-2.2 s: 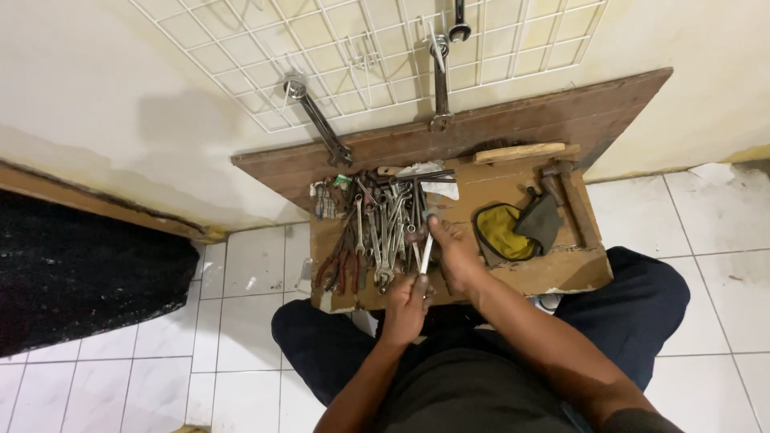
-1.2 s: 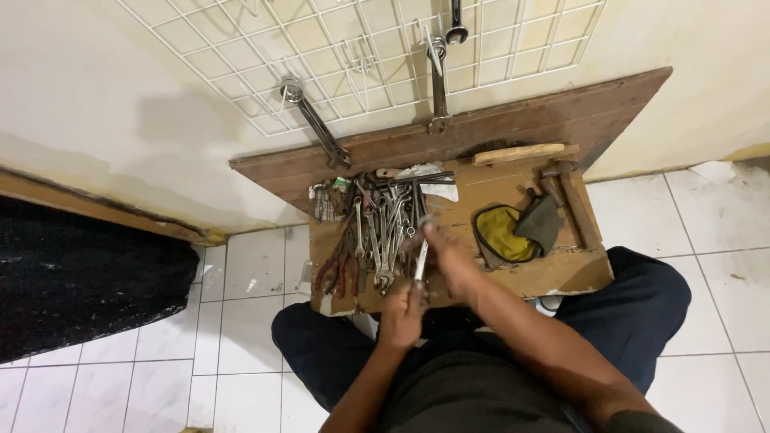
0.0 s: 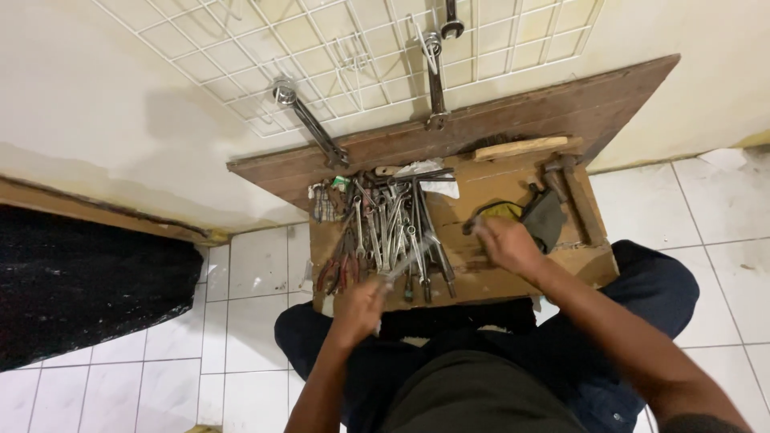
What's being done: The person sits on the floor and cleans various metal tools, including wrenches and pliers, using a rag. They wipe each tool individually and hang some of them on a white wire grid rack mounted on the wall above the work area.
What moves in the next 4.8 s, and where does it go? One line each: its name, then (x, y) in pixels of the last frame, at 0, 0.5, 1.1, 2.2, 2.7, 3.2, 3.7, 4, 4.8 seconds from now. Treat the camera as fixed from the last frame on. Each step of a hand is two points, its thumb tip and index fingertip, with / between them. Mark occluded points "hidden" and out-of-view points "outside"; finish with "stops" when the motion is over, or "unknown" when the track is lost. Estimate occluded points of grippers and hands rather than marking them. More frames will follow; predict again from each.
shiny silver combination wrench: (405, 262) (424, 245) (410, 248) (384, 250) (401, 251) (418, 262) (412, 264) (405, 266) (417, 250)
small gray sandpaper piece: (475, 225) (416, 249) (447, 216) (408, 269) (433, 264) (408, 261) hidden hidden (414, 238)
left hand: (389, 290)/(384, 300) (418, 274)/(426, 287) (399, 277)/(408, 291) (393, 257)/(402, 262) (401, 268)/(413, 270) (411, 279)/(418, 274) (406, 282)/(417, 294) (401, 286)/(411, 296) (408, 275)/(407, 264)
right hand: (473, 237)/(468, 235) (424, 242)/(420, 250) (441, 203)/(435, 212) (425, 276)/(419, 254) (436, 261)/(433, 255) (428, 270)/(409, 257) (415, 275)/(401, 250) (427, 261)/(403, 245) (426, 236)/(423, 236)

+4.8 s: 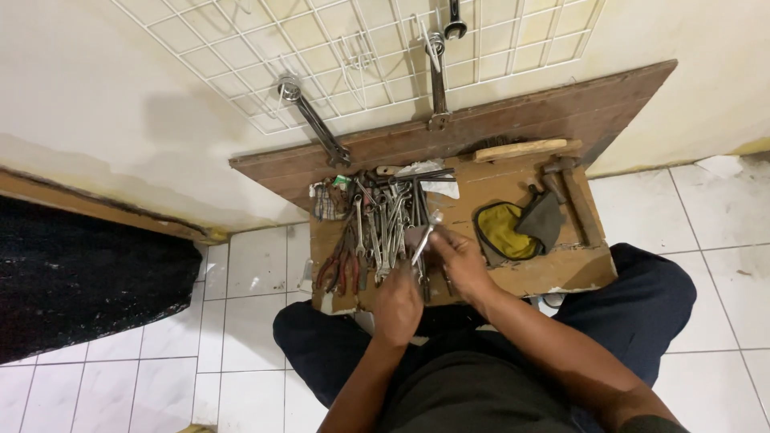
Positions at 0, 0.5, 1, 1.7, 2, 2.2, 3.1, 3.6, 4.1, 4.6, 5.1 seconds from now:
shiny silver combination wrench: (420, 249) (413, 256) (411, 255) (402, 246) (437, 231) (454, 232) (440, 252) (423, 298) (410, 244) (425, 233) (440, 252)
small gray sandpaper piece: (417, 237) hidden hidden (457, 236) stops
yellow and gray rag: (519, 226) (519, 226) (519, 226) (518, 228) (473, 241) (438, 236) (466, 196) (446, 297) (439, 262) (413, 241) (433, 226)
left hand: (411, 274)/(410, 263) (405, 265)/(410, 295) (399, 271)/(410, 287) (403, 269)/(409, 262) (429, 259)/(438, 260) (444, 260)/(452, 262) (425, 269)/(433, 276) (411, 294)/(407, 305) (430, 264)/(433, 257) (423, 264)/(424, 260) (434, 277)/(433, 266)
right hand: (429, 235)/(426, 235) (431, 264)/(402, 247) (461, 219)/(452, 195) (529, 234)/(555, 224) (476, 236)/(481, 230) (448, 245)/(443, 239) (470, 174)/(474, 197) (441, 301)/(450, 277) (433, 257)/(447, 274) (426, 246)/(425, 249) (445, 213)/(439, 228)

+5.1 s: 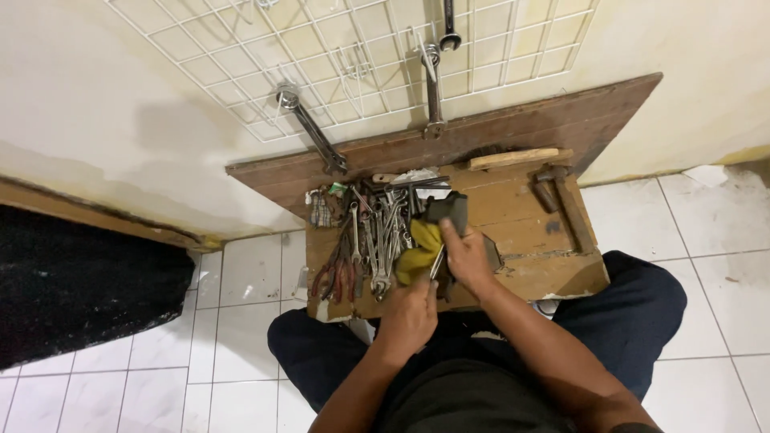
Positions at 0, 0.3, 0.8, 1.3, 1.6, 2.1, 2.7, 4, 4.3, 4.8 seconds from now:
shiny silver combination wrench: (438, 261) (441, 262) (389, 233) (386, 216) (383, 216) (379, 213) (306, 60) (300, 58) (303, 52) (313, 32)
yellow and gray rag: (433, 235) (450, 240) (521, 231) (498, 240) stops
left hand: (432, 286)/(431, 275) (429, 283)/(437, 280) (381, 256)/(386, 246) (382, 235)/(390, 227) (370, 227)/(383, 221) (366, 219)/(379, 210) (254, 13)/outside outside outside outside
right hand: (444, 223)/(437, 238) (467, 206)/(470, 237) (523, 225)/(531, 215) (402, 250)/(393, 250) (392, 247)/(391, 238) (376, 245)/(376, 234) (312, 113)/(317, 96) (310, 103)/(315, 93) (312, 88)/(319, 88) (336, 83)/(346, 65)

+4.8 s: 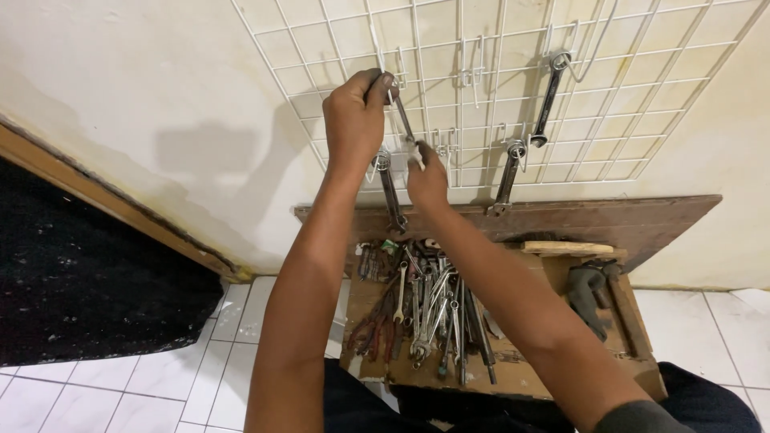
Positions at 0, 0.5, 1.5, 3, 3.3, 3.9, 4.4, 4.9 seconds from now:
shiny silver combination wrench: (403, 117) (399, 131) (482, 180) stops
small gray sandpaper piece: (494, 325) (494, 325) (494, 325) (528, 342) (514, 368) hidden hidden hidden
tarnished combination wrench: (401, 295) (401, 295) (401, 295) (453, 350) (478, 346) (491, 351) (485, 355) (480, 370)
left hand: (385, 80)/(390, 77) (405, 96)/(393, 89) (398, 324)/(387, 324) (443, 364)/(450, 365) (485, 363)/(475, 349) (474, 369)/(481, 360) (469, 379)/(477, 366) (475, 381)/(481, 370)
right hand: (409, 160)/(419, 145) (486, 295)/(480, 288) (575, 376)/(574, 370) (533, 343)/(531, 340) (519, 364)/(514, 355) (549, 344)/(542, 321) (498, 376)/(476, 349) (498, 367)/(474, 342)

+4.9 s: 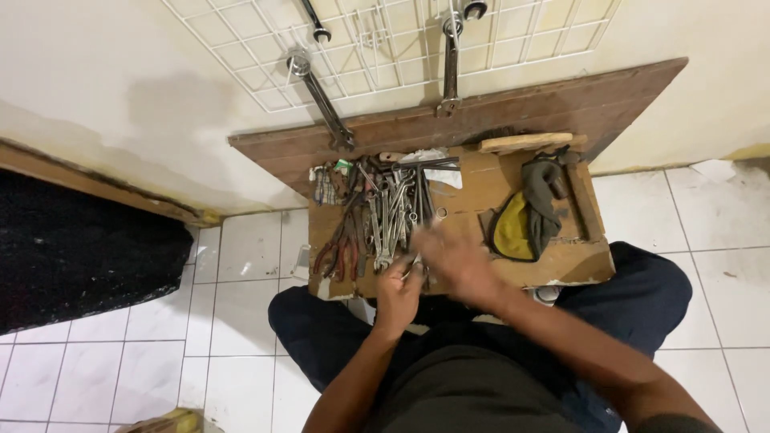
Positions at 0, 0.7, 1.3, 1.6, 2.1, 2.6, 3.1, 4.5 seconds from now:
left hand: (420, 265)/(427, 255) (413, 267)/(417, 253) (414, 264)/(424, 277) (411, 263)/(420, 269) (411, 266)/(420, 255) (409, 268)/(414, 256) (407, 267)/(417, 256) (410, 267)/(421, 261)
right hand: (442, 250)/(416, 231) (438, 254)/(410, 236) (439, 257)/(413, 238) (440, 258)/(416, 238) (433, 270)/(403, 238) (444, 246)/(417, 225) (436, 256)/(409, 241) (430, 252)/(409, 237)

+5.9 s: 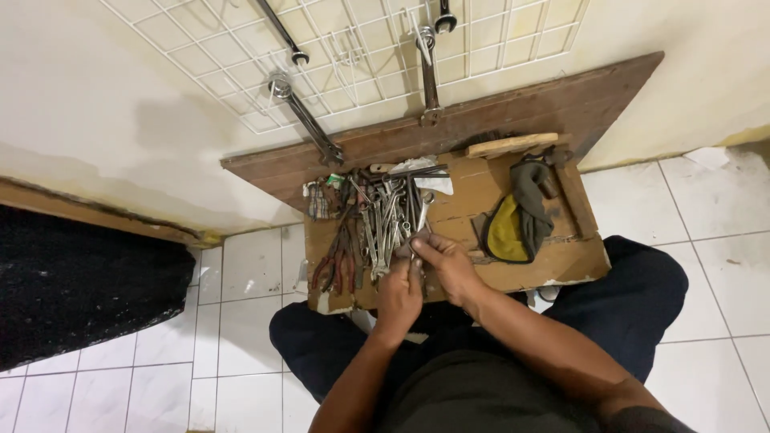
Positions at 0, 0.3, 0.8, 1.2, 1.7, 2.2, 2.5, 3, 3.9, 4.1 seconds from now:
small gray sandpaper piece: (416, 244) (412, 243) (415, 234) (419, 224) (403, 252) (415, 240) (419, 225) (408, 246) (409, 235) (408, 239)
tarnished combination wrench: (419, 231) (413, 233) (414, 242) (413, 247) (408, 250) (414, 234) (412, 244) (409, 244) (409, 245) (410, 251)
left hand: (411, 262)/(420, 270) (412, 265)/(415, 271) (411, 270)/(407, 265) (413, 273)/(417, 275) (405, 267)/(412, 285) (411, 264)/(416, 275) (409, 270)/(420, 283) (409, 270)/(420, 287) (407, 270)/(417, 286) (407, 273)/(411, 284)
right hand: (411, 242)/(411, 244) (413, 229)/(411, 233) (408, 232)/(409, 237) (417, 218)/(417, 222) (404, 232)/(401, 242) (405, 239)/(406, 240) (411, 223)/(410, 234) (401, 235)/(406, 244) (403, 227)/(401, 241) (405, 225)/(404, 237)

